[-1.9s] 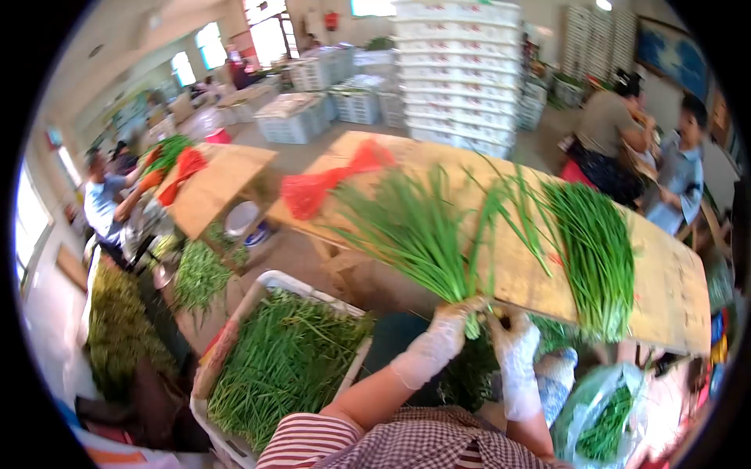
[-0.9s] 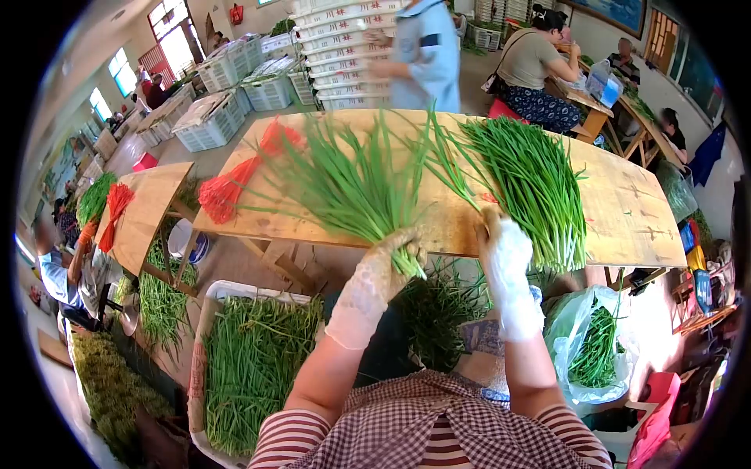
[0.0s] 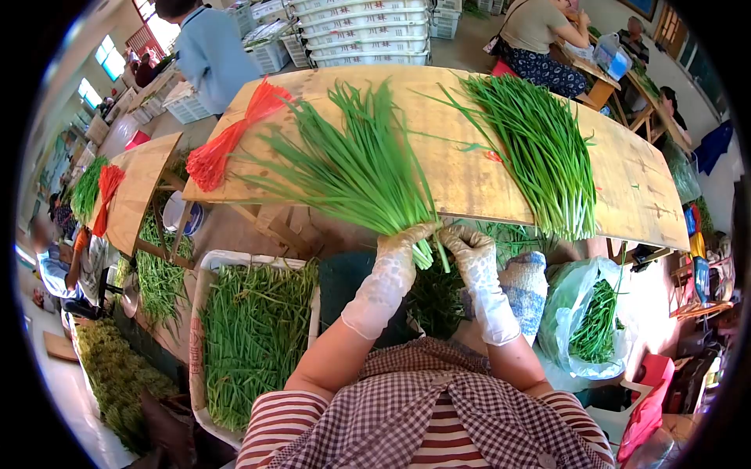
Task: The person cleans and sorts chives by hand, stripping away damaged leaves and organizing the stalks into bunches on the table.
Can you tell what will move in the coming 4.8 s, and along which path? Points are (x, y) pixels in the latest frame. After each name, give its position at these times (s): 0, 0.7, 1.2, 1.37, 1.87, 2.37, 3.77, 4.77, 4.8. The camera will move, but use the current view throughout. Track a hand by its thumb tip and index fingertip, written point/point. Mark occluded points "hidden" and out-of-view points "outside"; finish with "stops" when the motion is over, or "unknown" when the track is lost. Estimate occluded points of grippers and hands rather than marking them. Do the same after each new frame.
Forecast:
bunch of green chives: (370, 178) (373, 175) (376, 179) (375, 178) (363, 180) (445, 95) (405, 176) (409, 205) (409, 203)
left hand: (433, 230)/(425, 218) (424, 223)/(426, 220) (445, 231)/(440, 222) (441, 238)/(436, 227) (424, 248)/(425, 231) (421, 145)/(436, 140) (458, 292)/(470, 276) (324, 181)/(325, 183) (315, 181)/(312, 179)
right hand: (442, 233)/(443, 239) (442, 245)/(452, 241) (454, 258)/(455, 255) (445, 259)/(453, 252) (439, 297)/(439, 288) (423, 190)/(443, 125) (445, 254)/(475, 202) (455, 297)/(481, 242) (456, 297)/(482, 243)

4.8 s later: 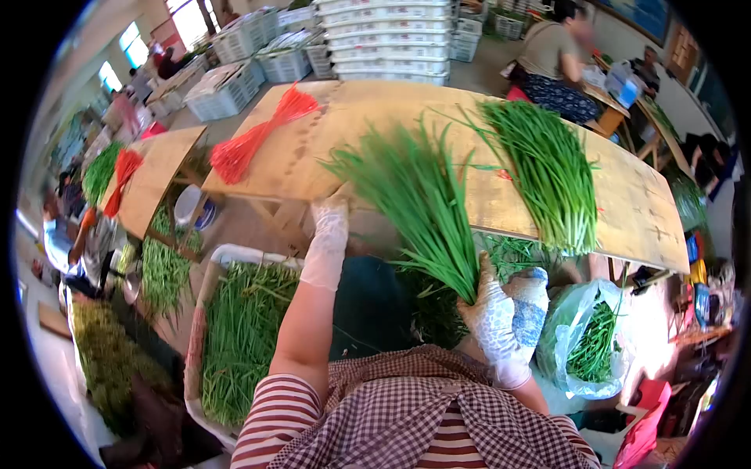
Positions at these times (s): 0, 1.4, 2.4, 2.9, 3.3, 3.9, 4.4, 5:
bunch of green chives: (425, 211) (430, 203) (409, 189) (396, 186) (387, 183) (396, 190) (407, 188) (422, 186)
left hand: (338, 184)/(335, 182) (445, 244)/(472, 238) (452, 233)/(457, 227) (441, 226)/(445, 215) (452, 231)/(455, 222) (447, 227)/(450, 216) (463, 234)/(460, 221) (467, 247)/(467, 236)
right hand: (463, 301)/(490, 251) (458, 281)/(467, 276) (464, 283)/(468, 276) (466, 357)/(465, 351) (452, 271)/(458, 260) (472, 334)/(469, 323) (461, 275)/(476, 246) (439, 287)/(469, 241)

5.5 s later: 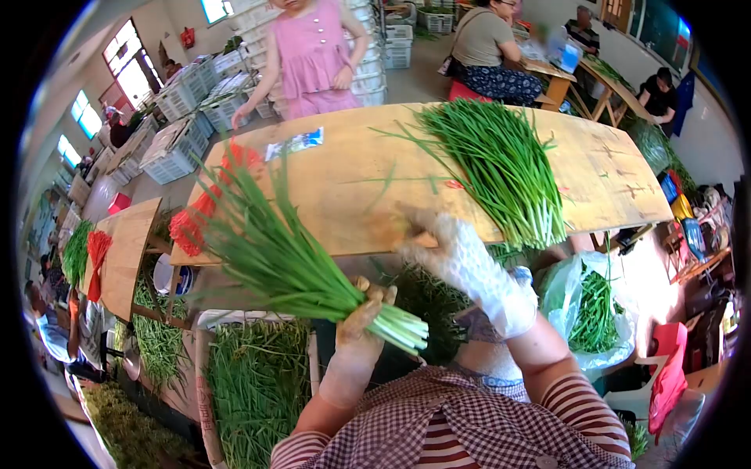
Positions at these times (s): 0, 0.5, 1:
bunch of green chives: (293, 270) (218, 296) (239, 269)
blue and white wrapper: (295, 143) (284, 144) (426, 43)
left hand: (374, 305)/(361, 284) (297, 325)/(281, 306) (320, 311)/(302, 289)
right hand: (401, 249)/(404, 209) (322, 131)/(337, 133) (441, 27)/(441, 27)

